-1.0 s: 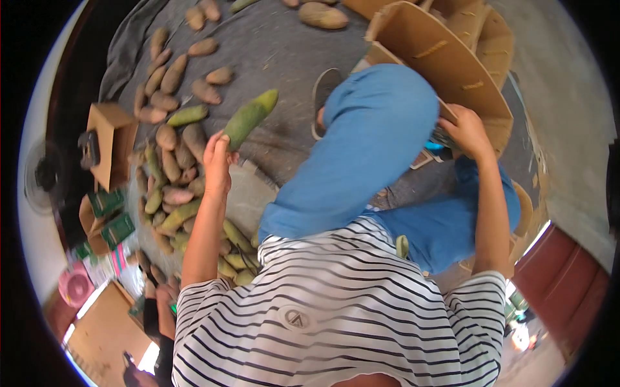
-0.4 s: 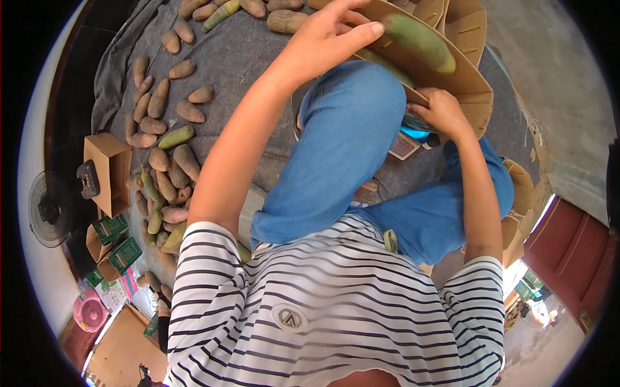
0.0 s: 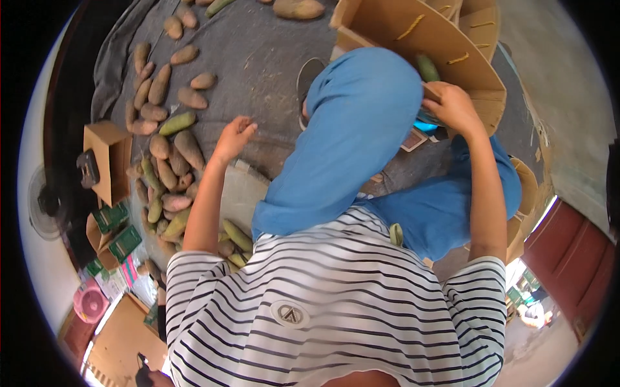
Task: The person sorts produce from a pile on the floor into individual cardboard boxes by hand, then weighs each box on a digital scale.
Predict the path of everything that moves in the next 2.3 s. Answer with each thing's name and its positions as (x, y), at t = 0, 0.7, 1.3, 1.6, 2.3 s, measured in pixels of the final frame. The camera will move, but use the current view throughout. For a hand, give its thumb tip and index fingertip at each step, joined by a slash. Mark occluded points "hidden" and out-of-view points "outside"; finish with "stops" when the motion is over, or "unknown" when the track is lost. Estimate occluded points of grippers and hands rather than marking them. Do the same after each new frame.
long yellow-green fruit: hidden (271, 219) (263, 216) (232, 135) (434, 26)
left hand: (254, 122)/(249, 117) (265, 221)/(260, 211) (267, 219)/(259, 209) (227, 135)/(218, 132) (422, 2)/outside
right hand: (422, 101)/(427, 95) (450, 106)/(453, 90) (446, 105)/(452, 87) (441, 101)/(437, 88) (419, 96)/(423, 88)

